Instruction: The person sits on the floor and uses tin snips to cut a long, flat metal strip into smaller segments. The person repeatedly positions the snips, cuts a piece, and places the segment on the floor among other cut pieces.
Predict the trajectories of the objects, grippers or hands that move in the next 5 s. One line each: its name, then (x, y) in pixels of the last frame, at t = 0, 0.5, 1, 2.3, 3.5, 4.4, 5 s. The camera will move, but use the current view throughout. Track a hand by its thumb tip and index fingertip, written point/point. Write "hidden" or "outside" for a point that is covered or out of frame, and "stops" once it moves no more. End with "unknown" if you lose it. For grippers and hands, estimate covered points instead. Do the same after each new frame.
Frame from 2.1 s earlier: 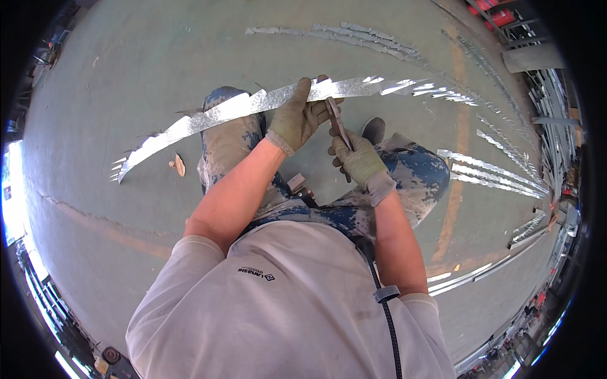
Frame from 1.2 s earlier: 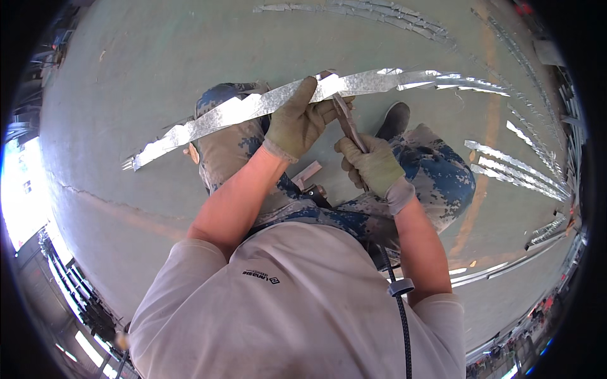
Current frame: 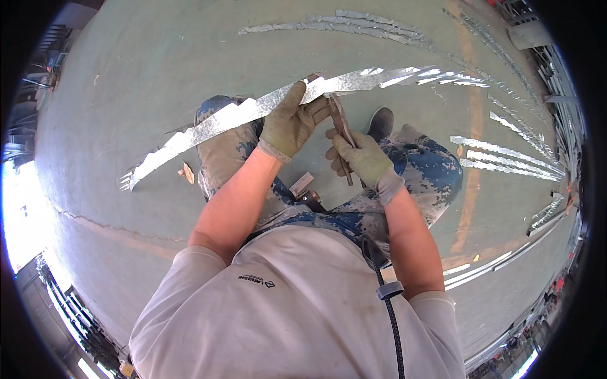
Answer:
long notched metal strip: (321, 87) (319, 87) (319, 87) (332, 79) (367, 70) (333, 81) (314, 87)
metal pliers: (342, 133) (343, 134) (344, 134) (357, 118) (386, 108) (381, 143) (339, 133)
left hand: (297, 84)/(319, 78) (298, 85)/(319, 78) (298, 85)/(319, 77) (320, 80)/(329, 73) (322, 63)/(327, 56) (298, 80)/(305, 69) (290, 78)/(309, 72)
right hand: (334, 136)/(328, 140) (332, 137)/(325, 138) (331, 140)/(327, 143) (347, 136)/(361, 124) (380, 119)/(383, 115) (363, 151)/(356, 141) (330, 143)/(329, 141)

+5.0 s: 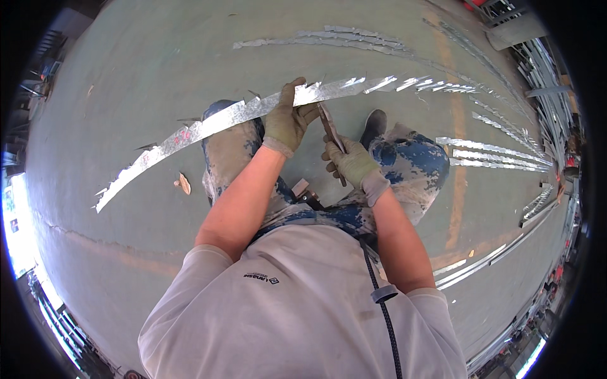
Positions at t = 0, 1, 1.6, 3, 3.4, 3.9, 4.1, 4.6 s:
long notched metal strip: (309, 94) (306, 95) (306, 96) (310, 92) (312, 92) (321, 88) (319, 87) (309, 93)
metal pliers: (333, 135) (332, 134) (331, 133) (334, 134) (336, 131) (348, 114) (343, 110) (336, 120)
left hand: (288, 85)/(304, 81) (285, 87)/(303, 82) (283, 89)/(300, 85) (287, 86)/(302, 80) (292, 86)/(304, 81) (305, 82)/(314, 78) (304, 81)/(312, 77) (295, 86)/(301, 80)
right hand: (326, 144)/(324, 143) (324, 137)/(324, 151) (333, 134)/(320, 154) (325, 139)/(321, 145) (326, 140)/(328, 143) (350, 130)/(355, 125) (349, 134)/(352, 126) (339, 136)/(340, 119)

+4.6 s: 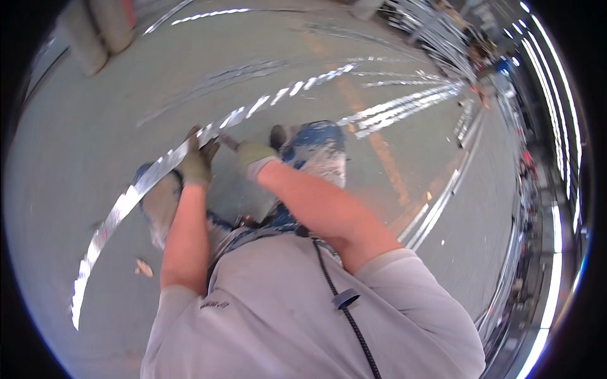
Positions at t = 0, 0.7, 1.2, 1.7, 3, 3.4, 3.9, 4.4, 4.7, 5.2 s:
long notched metal strip: (207, 135) (206, 120) (229, 105) (210, 129) (201, 134) stops
metal pliers: (236, 146) (242, 135) (269, 118) (261, 136) (233, 158) (233, 157) (236, 159) (234, 159) (229, 156) (228, 156)
left hand: (193, 133)/(198, 126) (170, 133)/(173, 124) (203, 108)/(207, 103) (181, 134)/(189, 129) (186, 132)/(197, 125) stops
right hand: (244, 157)/(240, 143) (248, 148)/(250, 142) (274, 128)/(275, 125) (262, 143)/(266, 143) (225, 163)/(227, 168) (225, 161)/(230, 171) (228, 165)/(231, 171) (227, 164)/(228, 173) (228, 161)/(225, 175) (228, 161)/(219, 171)

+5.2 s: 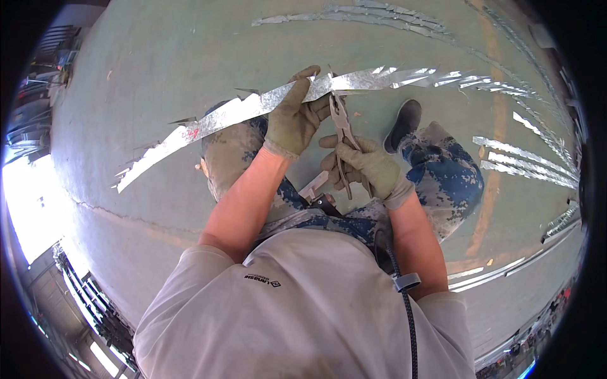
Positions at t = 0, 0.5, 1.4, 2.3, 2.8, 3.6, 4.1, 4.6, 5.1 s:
long notched metal strip: (322, 85) (324, 86) (331, 84) (313, 85) (304, 86) (323, 77) (334, 85) (306, 93) (300, 99)
metal pliers: (344, 135) (348, 134) (358, 117) (360, 118) (365, 117) (386, 112) (387, 125) (361, 156) (340, 148)
left hand: (301, 80)/(318, 70) (304, 80)/(318, 70) (318, 75)/(324, 66) (287, 81)/(287, 69) (284, 86)/(281, 71) (305, 75)/(309, 63) (314, 85)/(318, 72) (274, 85)/(291, 77) (265, 88)/(287, 80)
right hand: (341, 144)/(325, 145) (339, 138)/(333, 139) (357, 131)/(366, 125) (358, 133)/(368, 128) (361, 130)/(369, 124) (375, 125)/(379, 122) (376, 132)/(379, 133) (351, 160)/(351, 160) (327, 154)/(328, 153)

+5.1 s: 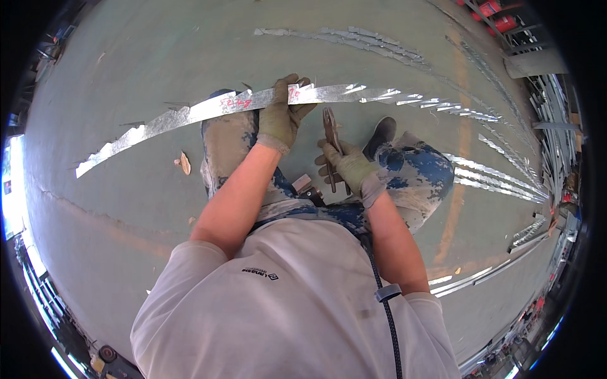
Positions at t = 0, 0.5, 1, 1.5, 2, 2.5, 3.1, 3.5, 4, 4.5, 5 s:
long notched metal strip: (305, 95) (302, 97) (301, 97) (303, 98) (302, 98) (306, 94) (305, 94) (310, 93) (321, 90) (319, 91) (304, 90)
metal pliers: (333, 142) (320, 140) (322, 139) (320, 138) (320, 135) (323, 140) (323, 137) (326, 130) (338, 120) (334, 125) (318, 127)
left hand: (279, 80)/(296, 78) (281, 82)/(296, 80) (280, 81)/(300, 83) (283, 84)/(304, 89) (283, 85)/(302, 90) (285, 82)/(308, 86) (286, 82)/(308, 85) (298, 82)/(312, 85) (309, 81)/(321, 84) (307, 80)/(319, 81) (286, 82)/(296, 76)
right hand: (323, 145)/(320, 148) (311, 141)/(310, 146) (311, 138)/(311, 148) (310, 142)/(307, 155) (320, 137)/(305, 151) (316, 142)/(305, 145) (312, 141)/(307, 143) (314, 144)/(317, 144) (334, 137)/(345, 131) (329, 141)/(336, 132) (318, 139)/(324, 135)

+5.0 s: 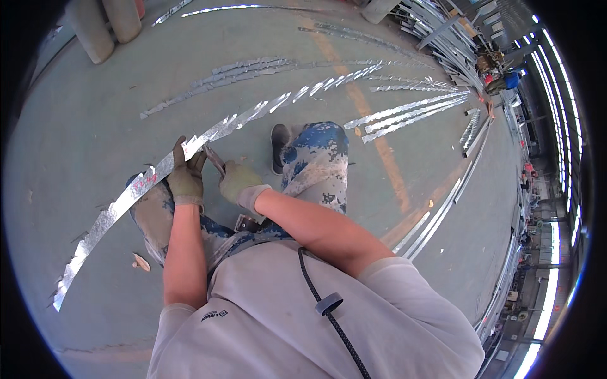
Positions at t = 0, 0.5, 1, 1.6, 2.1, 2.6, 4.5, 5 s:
long notched metal strip: (195, 145) (192, 148) (188, 154) (186, 158) (197, 147) (220, 144) (178, 143) (177, 145)
metal pliers: (221, 168) (218, 171) (215, 179) (220, 181) (223, 213) hidden hidden hidden
left hand: (178, 146)/(184, 137) (172, 149)/(180, 141) (170, 159)/(175, 148) (175, 164)/(174, 152) (174, 159)/(171, 151) (183, 166)/(175, 157) (154, 145)/(173, 136) (154, 147)/(173, 137)
right hand: (226, 177)/(230, 172) (221, 181)/(225, 177) (218, 189)/(220, 184) (224, 191)/(224, 184) (235, 222)/(234, 220) (252, 253)/(249, 252) (199, 186)/(201, 185) (199, 185)/(201, 187)

